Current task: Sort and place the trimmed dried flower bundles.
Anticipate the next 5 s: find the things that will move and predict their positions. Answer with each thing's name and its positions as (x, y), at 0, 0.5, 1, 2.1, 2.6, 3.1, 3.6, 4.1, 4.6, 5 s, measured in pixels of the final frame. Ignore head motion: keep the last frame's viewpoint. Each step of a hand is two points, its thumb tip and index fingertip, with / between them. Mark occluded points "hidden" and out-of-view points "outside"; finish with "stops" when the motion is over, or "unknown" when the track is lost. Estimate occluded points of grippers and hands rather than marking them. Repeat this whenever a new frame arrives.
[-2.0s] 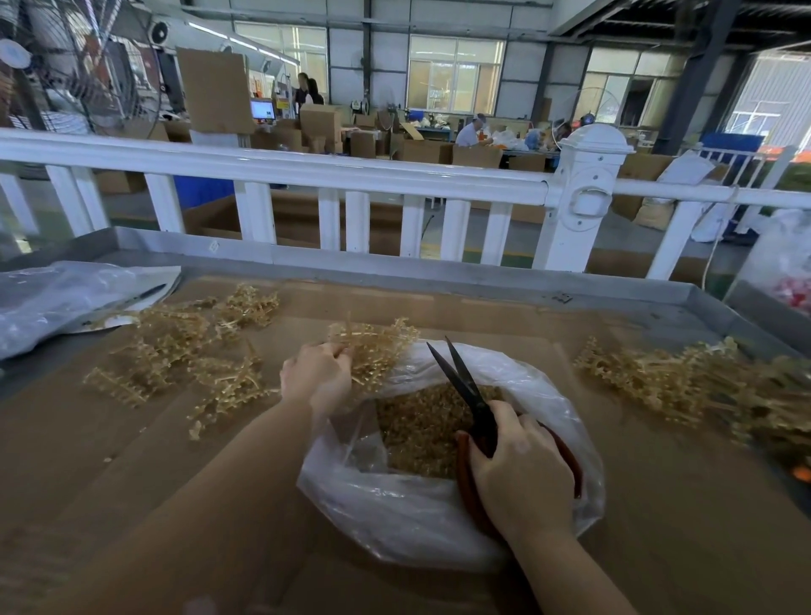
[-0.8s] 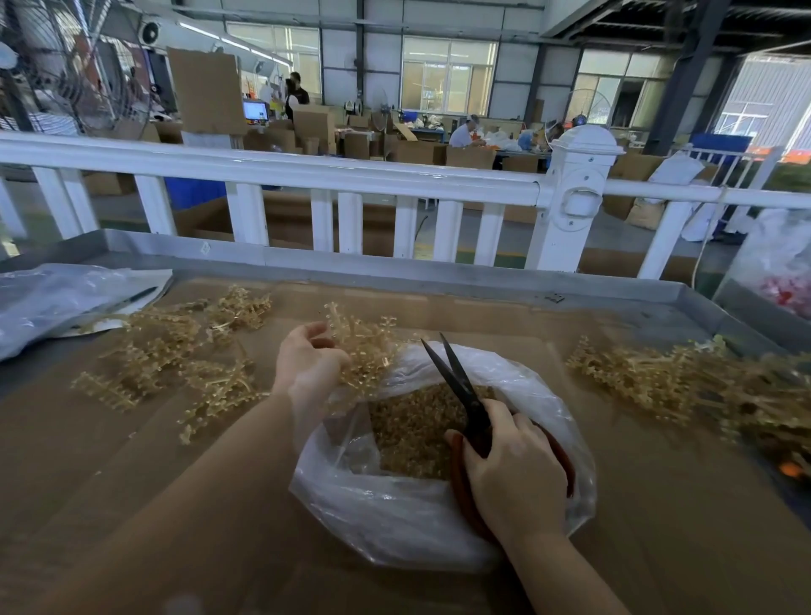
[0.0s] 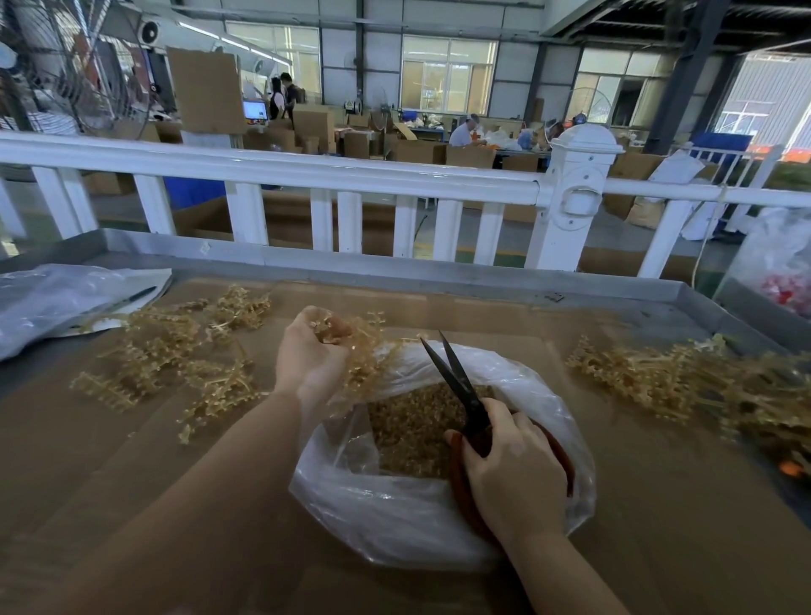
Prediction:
small bunch of golden dried flowers: (359, 349) (357, 354) (372, 350) (356, 363) (335, 352) stops
golden dried flower sprig: hidden hidden hidden (373, 302) (352, 272) (409, 305) (400, 338) (395, 347) (396, 341) (408, 374)
left hand: (339, 350)/(346, 328) (328, 311)/(347, 328) (390, 336)/(372, 303) (354, 316)/(356, 305) (343, 294)/(343, 270) (374, 319)/(384, 312) (378, 372)/(401, 359) (388, 370)/(384, 291) (380, 362)/(391, 347) (418, 391)/(409, 386)

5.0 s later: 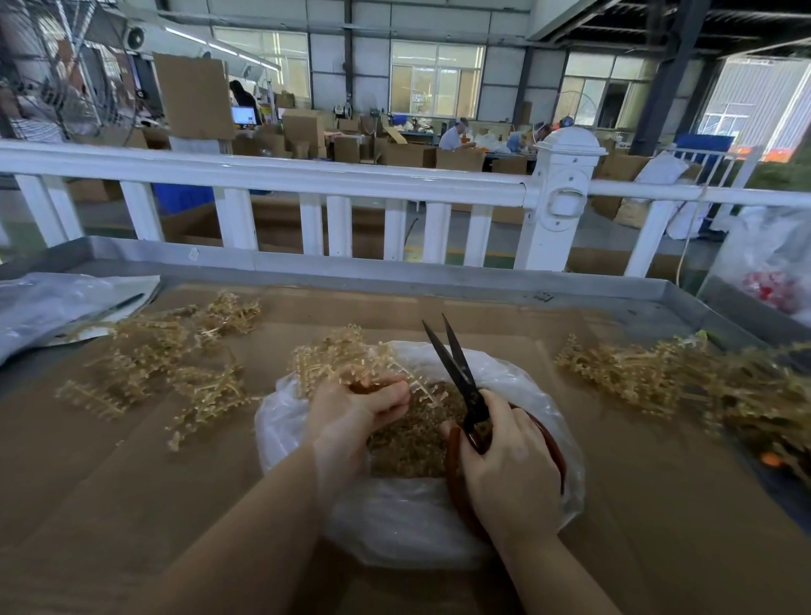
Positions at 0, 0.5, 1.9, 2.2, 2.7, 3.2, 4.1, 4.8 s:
red-handled scissors with black blades: (475, 406) (493, 389) (494, 349) (487, 360) (466, 369) (458, 384) (444, 427) (444, 421)
golden dried flower sprig: (399, 375) (413, 378) (441, 372) (429, 378) (421, 376) (396, 373) (376, 368) (375, 372)
left hand: (409, 392)/(400, 387) (413, 381)/(396, 368) (430, 398)/(427, 365) (422, 388)/(415, 383) (446, 417)/(439, 409) (411, 389)/(402, 395) (383, 375)/(376, 386) (384, 374)/(378, 385)
right hand: (448, 421)/(472, 393) (462, 394)/(474, 382) (453, 368)/(461, 336) (444, 373)/(455, 344) (432, 385)/(438, 357) (422, 381)/(432, 379) (406, 436)/(434, 431) (409, 434)/(436, 436)

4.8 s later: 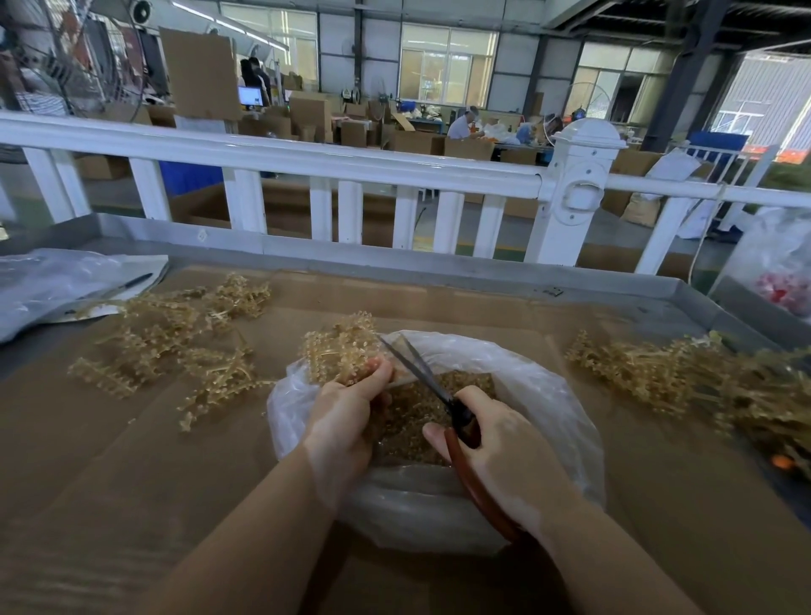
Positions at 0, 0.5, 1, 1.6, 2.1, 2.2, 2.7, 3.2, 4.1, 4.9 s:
red-handled scissors with black blades: (457, 413) (479, 357) (484, 357) (483, 363) (484, 360) (479, 361) (457, 377) (438, 403) (441, 404) (443, 409)
golden dried flower sprig: (388, 361) (412, 358) (419, 355) (419, 352) (432, 354) (431, 353) (383, 324) (371, 329) (377, 336) (386, 353)
left hand: (397, 363)/(391, 375) (435, 369)/(431, 370) (441, 393)/(434, 367) (434, 374)/(431, 374) (451, 391)/(436, 376) (450, 389)/(428, 377) (401, 353)/(378, 346) (391, 359)/(385, 356) (400, 372)/(389, 367) (415, 369)/(412, 368)
right hand: (422, 424)/(449, 427) (441, 376)/(453, 353) (440, 379)/(457, 348) (438, 391)/(455, 356) (441, 392)/(458, 350) (437, 393)/(453, 350) (413, 383)/(437, 386) (393, 419)/(422, 404) (400, 422)/(435, 413) (407, 408)/(434, 408)

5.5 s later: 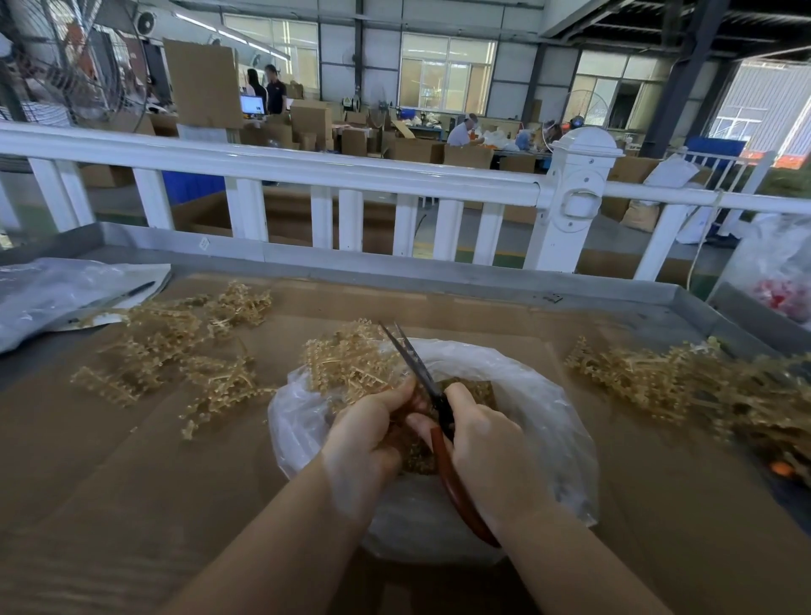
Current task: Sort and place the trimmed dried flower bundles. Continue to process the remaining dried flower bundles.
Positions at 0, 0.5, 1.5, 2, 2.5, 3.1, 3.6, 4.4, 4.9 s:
golden dried flower sprig: (384, 373) (373, 367) (391, 383) (390, 381) (403, 393) (403, 397) (408, 402) (410, 401) (410, 411)
left hand: (420, 384)/(427, 386) (403, 369)/(383, 380) (395, 371)/(387, 374) (390, 363)/(376, 367) (394, 369)/(382, 369) (390, 376)/(380, 372) (400, 380)/(388, 375) (404, 381)/(395, 373) (404, 394)/(396, 387)
right hand: (405, 414)/(432, 412) (406, 419)/(439, 424) (407, 426)/(444, 431) (411, 429)/(441, 434) (408, 434)/(442, 432) (405, 440)/(440, 434) (407, 425)/(443, 432) (410, 423)/(442, 431) (426, 423)/(427, 424)

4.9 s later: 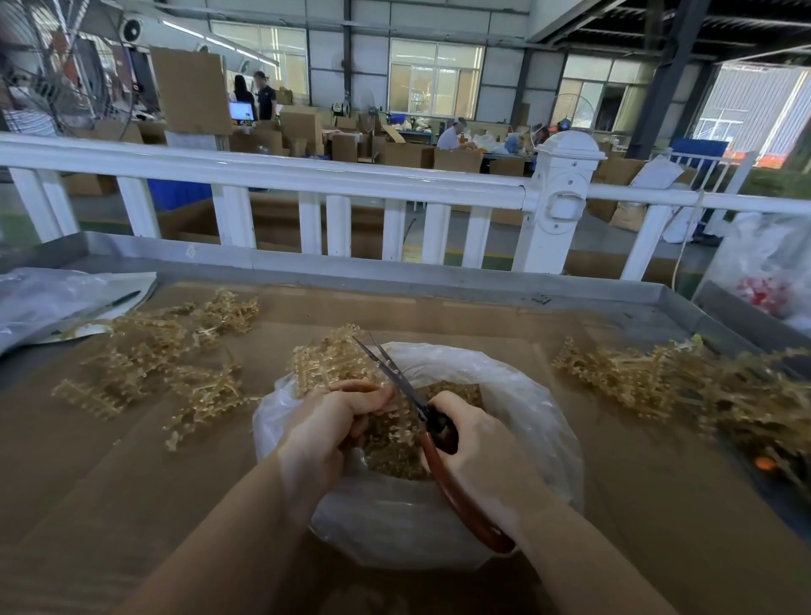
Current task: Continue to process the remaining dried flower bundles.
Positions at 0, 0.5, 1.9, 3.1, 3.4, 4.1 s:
red-handled scissors with black blades: (435, 424) (437, 428) (446, 410) (452, 381) (456, 427) (444, 446)
golden dried flower sprig: (398, 416) (398, 419) (388, 382) stops
left hand: (391, 399)/(383, 392) (393, 407)/(381, 398) (397, 420)/(392, 400) (391, 418)/(390, 402) stops
right hand: (412, 428)/(414, 428) (407, 429)/(424, 436) (413, 413)/(428, 413) (411, 391)/(429, 387) (417, 433)/(437, 424) (411, 452)/(434, 433)

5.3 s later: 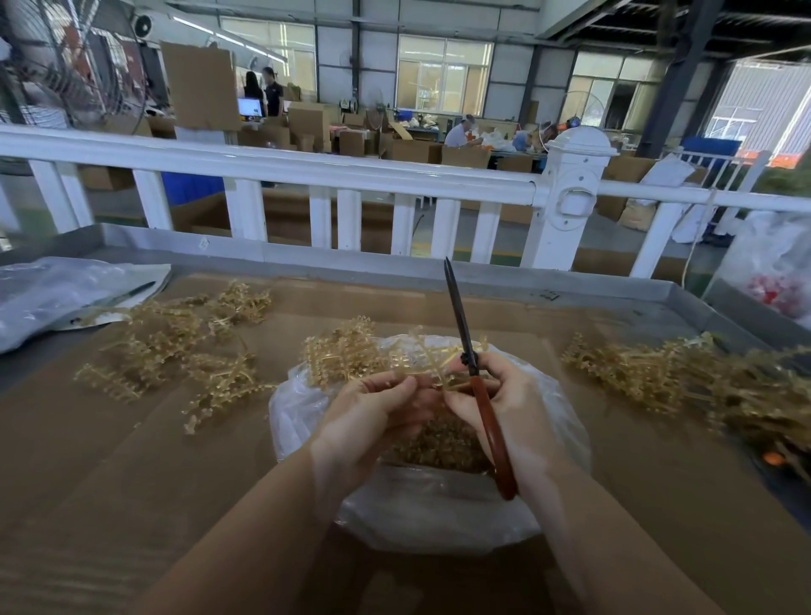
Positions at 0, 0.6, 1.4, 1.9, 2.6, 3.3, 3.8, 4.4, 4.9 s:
red-handled scissors with black blades: (474, 373) (463, 378) (451, 412) (452, 415) (455, 419) (455, 422) (456, 424) (462, 429) (473, 429)
golden dried flower sprig: (431, 361) (401, 361) (375, 334) (387, 339) (395, 343) (407, 353) (405, 358) (394, 365) (382, 384)
left hand: (418, 383)/(434, 381) (419, 389)/(414, 383) (393, 377)/(376, 371) (400, 385)/(388, 375) (407, 387)/(398, 377) (408, 394)/(409, 391) (407, 399)/(412, 400) (391, 389)/(389, 382) (379, 377)/(372, 378)
right hand: (439, 390)/(443, 367) (426, 395)/(431, 371) (416, 423)/(434, 413) (415, 424)/(441, 423) (418, 425)/(442, 426) (417, 433)/(443, 428) (436, 432)/(436, 428) (436, 437)/(438, 419) (456, 438)/(454, 432)

